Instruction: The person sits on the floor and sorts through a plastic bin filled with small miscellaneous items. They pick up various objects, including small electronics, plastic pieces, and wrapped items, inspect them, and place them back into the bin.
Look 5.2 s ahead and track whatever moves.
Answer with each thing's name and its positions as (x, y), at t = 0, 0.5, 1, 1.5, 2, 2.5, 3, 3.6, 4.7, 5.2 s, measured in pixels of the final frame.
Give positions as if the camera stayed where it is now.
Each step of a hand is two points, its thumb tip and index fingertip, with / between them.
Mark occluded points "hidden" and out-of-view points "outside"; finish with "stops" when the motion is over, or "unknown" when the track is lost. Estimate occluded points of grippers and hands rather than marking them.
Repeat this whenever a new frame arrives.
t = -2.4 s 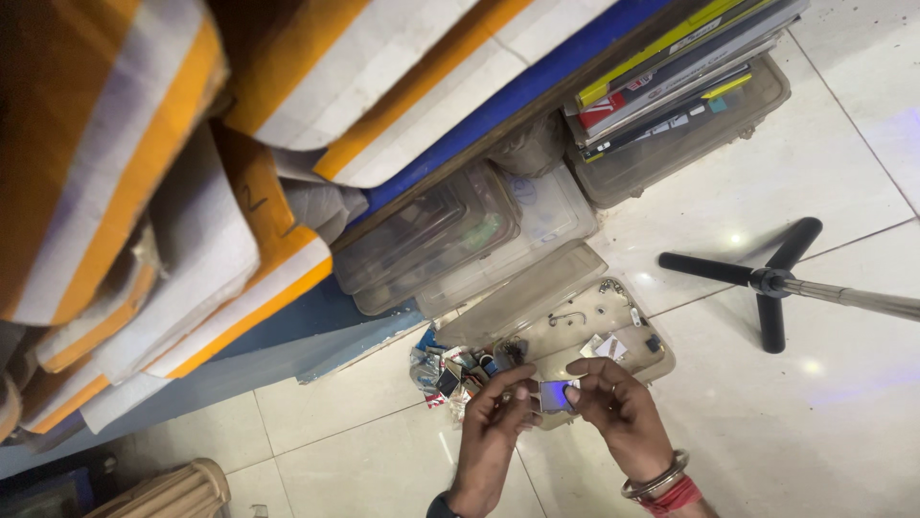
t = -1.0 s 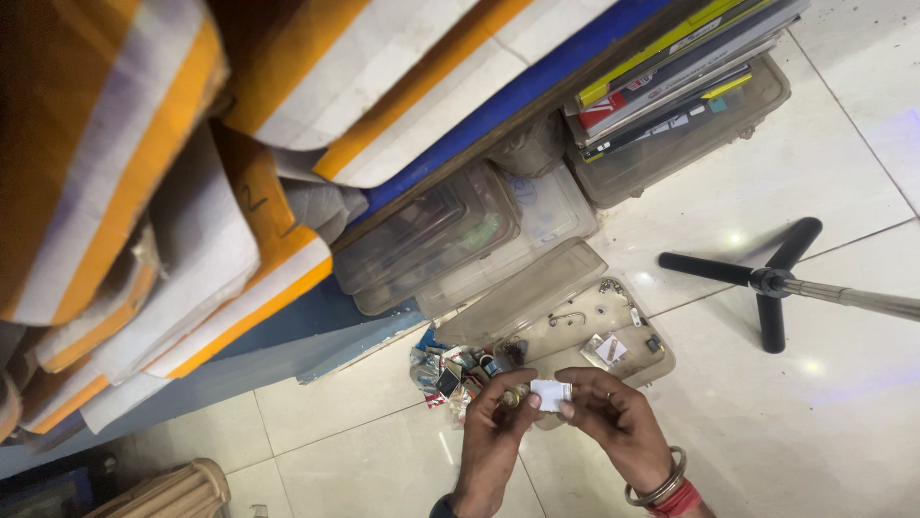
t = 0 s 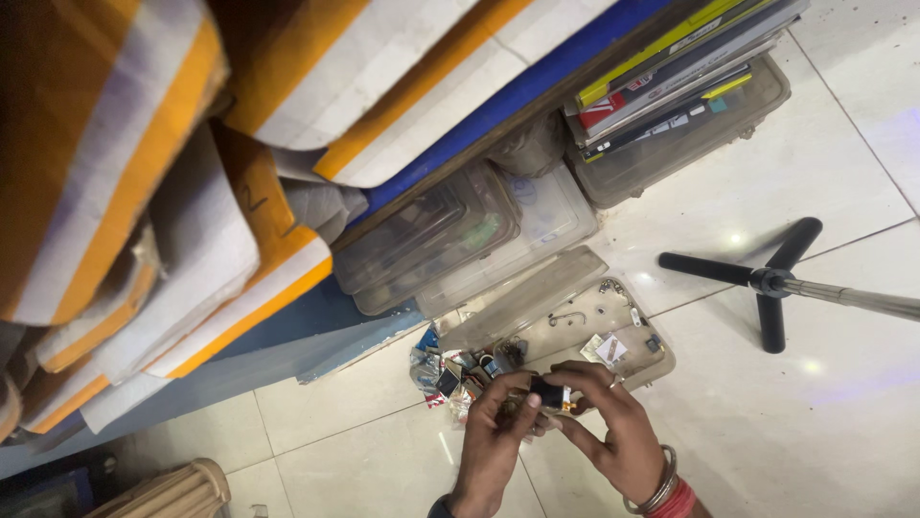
small rectangular display module: (551, 394) (555, 398) (555, 400) (555, 400) (553, 393) (547, 394) (466, 393) hidden hidden hidden
small shiny white packet: (612, 350) (612, 350) (612, 350) (612, 350) (612, 350) (612, 350) (612, 350) hidden (487, 392) hidden
flat white square piece: (592, 350) (592, 350) (592, 350) (592, 350) (592, 350) (592, 350) (592, 350) (592, 350) (590, 372) (553, 407)
left hand: (537, 396)/(537, 381) (544, 401)/(550, 396) (539, 398)/(548, 401) (540, 399)/(548, 403) (533, 396)/(543, 386) (529, 402)/(537, 393) (451, 396)/(451, 389) (494, 406)/(486, 383) (480, 396)/(481, 389) (556, 420)/(555, 415)
right hand: (557, 423)/(552, 378) (571, 403)/(572, 390) (573, 400)/(572, 392) (573, 399)/(573, 390) (570, 404)/(571, 387) (561, 419)/(561, 396) (597, 380)/(598, 358) (614, 355)/(599, 325) (591, 379)/(589, 361) (573, 413)/(560, 404)

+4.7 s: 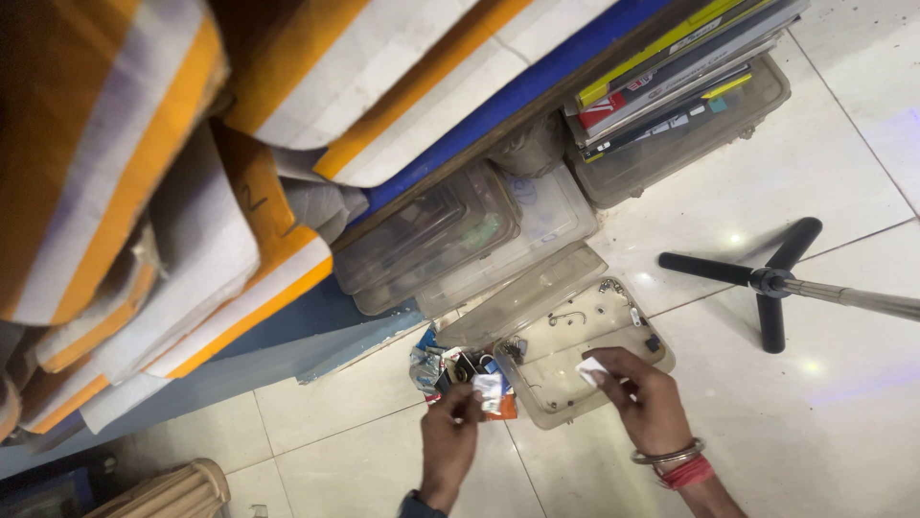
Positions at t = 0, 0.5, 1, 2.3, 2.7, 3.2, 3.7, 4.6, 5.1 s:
flat white square piece: (591, 371) (554, 406) (509, 404) hidden hidden hidden hidden hidden hidden
left hand: (480, 395)/(481, 388) (556, 419)/(556, 414) (508, 414)/(509, 410) (524, 416)/(526, 402) (466, 389)/(461, 377) (494, 408)/(473, 375) (499, 410)/(484, 375) (509, 414)/(491, 375) (508, 409)/(493, 372)
right hand: (591, 378)/(589, 360) (574, 412)/(560, 403) (583, 390)/(578, 367) (529, 410)/(536, 409) (593, 370)/(618, 320) (610, 373)/(631, 332) (623, 374)/(631, 324) (604, 342)/(597, 293) (624, 346)/(611, 328)

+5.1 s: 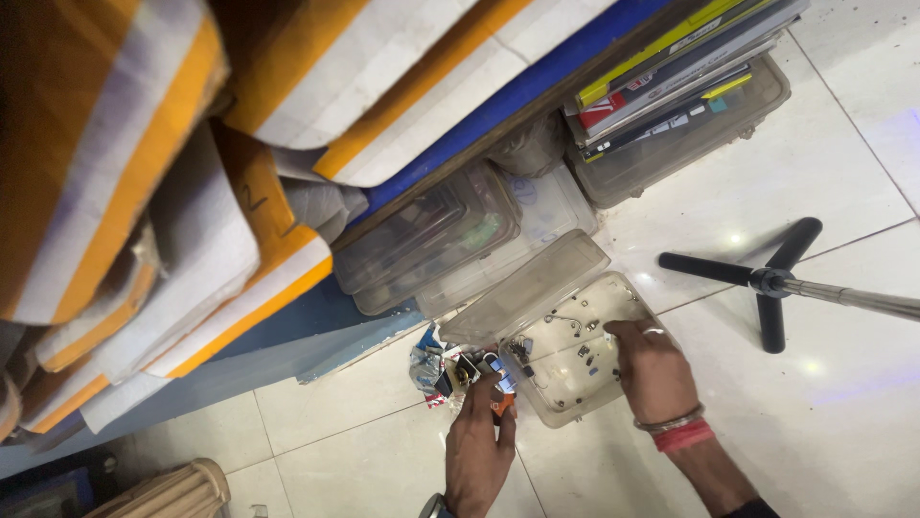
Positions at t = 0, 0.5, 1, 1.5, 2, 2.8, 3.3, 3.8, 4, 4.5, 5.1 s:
tiny white rectangular component: (611, 322) (611, 322) (611, 322) (611, 322) (611, 322) (611, 322) (607, 332) (552, 389) (529, 413) hidden hidden
left hand: (508, 409)/(493, 372) (510, 419)/(497, 383) (524, 408)/(522, 388) (527, 410)/(529, 405) (528, 409)/(530, 403) (488, 399)/(490, 388) (505, 402)/(498, 389) (529, 416)/(520, 386) (533, 418)/(533, 410) (477, 403)/(469, 388) (528, 438)/(503, 408)
right hand: (625, 347)/(612, 328) (599, 332)/(588, 306) (570, 372)/(564, 357) (540, 414)/(537, 399) (537, 414)/(542, 400) (593, 360)/(591, 356) (609, 344)/(610, 315) (581, 379)/(573, 373) (532, 410)/(535, 409) (581, 364)/(580, 343) (568, 368)/(554, 350)

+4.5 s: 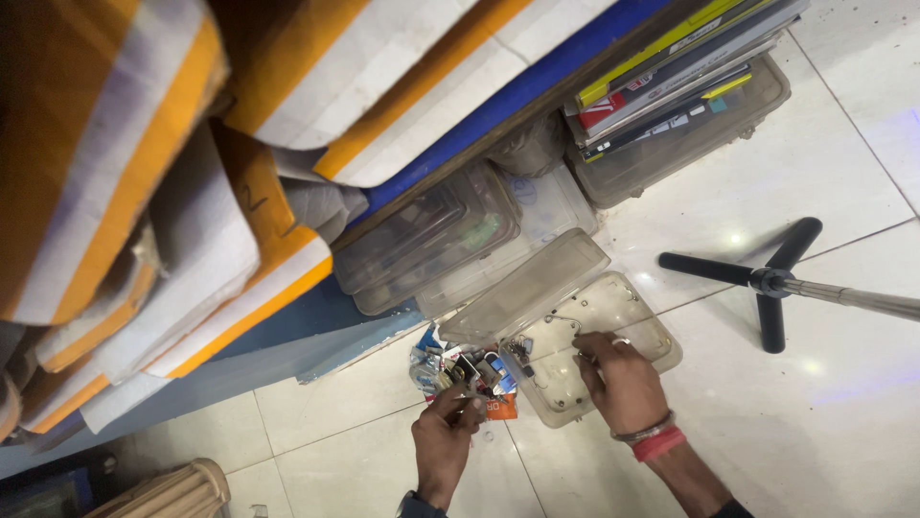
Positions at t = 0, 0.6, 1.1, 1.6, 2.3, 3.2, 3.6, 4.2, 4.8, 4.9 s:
small gray metal connector: hidden hidden hidden hidden hidden (533, 356) (533, 356) (533, 356) (535, 374) (530, 382)
left hand: (477, 402)/(468, 387) (527, 437)/(503, 407) (507, 431)/(490, 395) (504, 395)/(501, 373) (525, 381)/(522, 360) (478, 376)/(479, 373) (485, 377)/(469, 358) (469, 382)/(472, 378) (505, 386)/(504, 368) (524, 395)/(524, 374)
right hand: (580, 363)/(579, 343) (567, 367)/(554, 350) (598, 354)/(591, 337) (574, 352)/(569, 344) (534, 379)/(532, 371) (603, 339)/(594, 326) (590, 348)/(589, 338) (572, 357)/(564, 346) (536, 376)/(539, 364) (539, 380)/(536, 372)

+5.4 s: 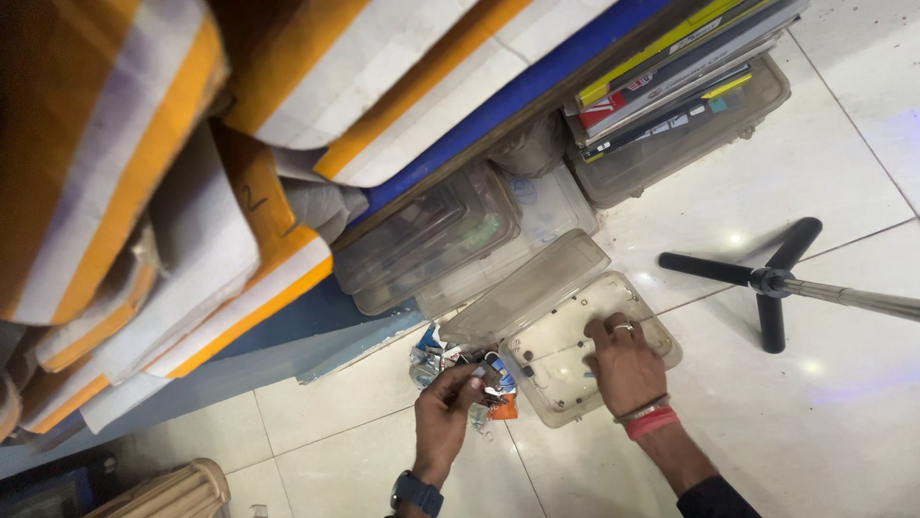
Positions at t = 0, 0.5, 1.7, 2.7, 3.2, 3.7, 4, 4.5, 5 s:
left hand: (476, 381)/(480, 368) (483, 389)/(484, 379) (536, 398)/(536, 385) (517, 400)/(520, 389) (497, 395)/(494, 376) (509, 399)/(507, 386) (509, 402)/(510, 390) (484, 395)/(494, 395) (485, 405)/(488, 396)
right hand: (590, 360)/(594, 335) (597, 357)/(599, 346) (544, 387)/(544, 375) (520, 403)/(524, 387) (588, 349)/(587, 338) (587, 321)/(591, 306) (580, 309)/(585, 305) (539, 376)/(531, 363) (552, 383)/(547, 362)

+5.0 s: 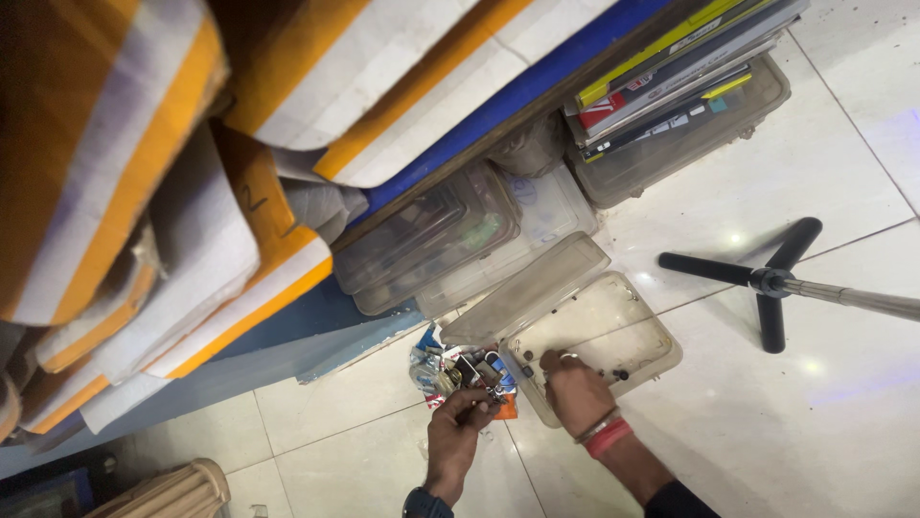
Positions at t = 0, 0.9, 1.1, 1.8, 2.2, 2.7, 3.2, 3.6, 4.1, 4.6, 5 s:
left hand: (486, 406)/(489, 396) (481, 398)/(486, 387) (476, 410)/(485, 385) (485, 396)/(475, 374) (479, 395)/(470, 381) (488, 401)/(488, 391) (485, 402)/(484, 392) (480, 398)/(469, 373) (490, 400)/(476, 379) (513, 408)/(514, 396) (524, 414)/(526, 397)
right hand: (553, 383)/(548, 363) (540, 379)/(524, 363) (543, 377)/(533, 362) (535, 373)/(530, 366) (544, 361)/(534, 348) (532, 369)/(534, 360) (573, 359)/(577, 352) (600, 374)/(596, 358) (609, 372)/(611, 350) (562, 393)/(561, 385) (533, 402)/(528, 397)

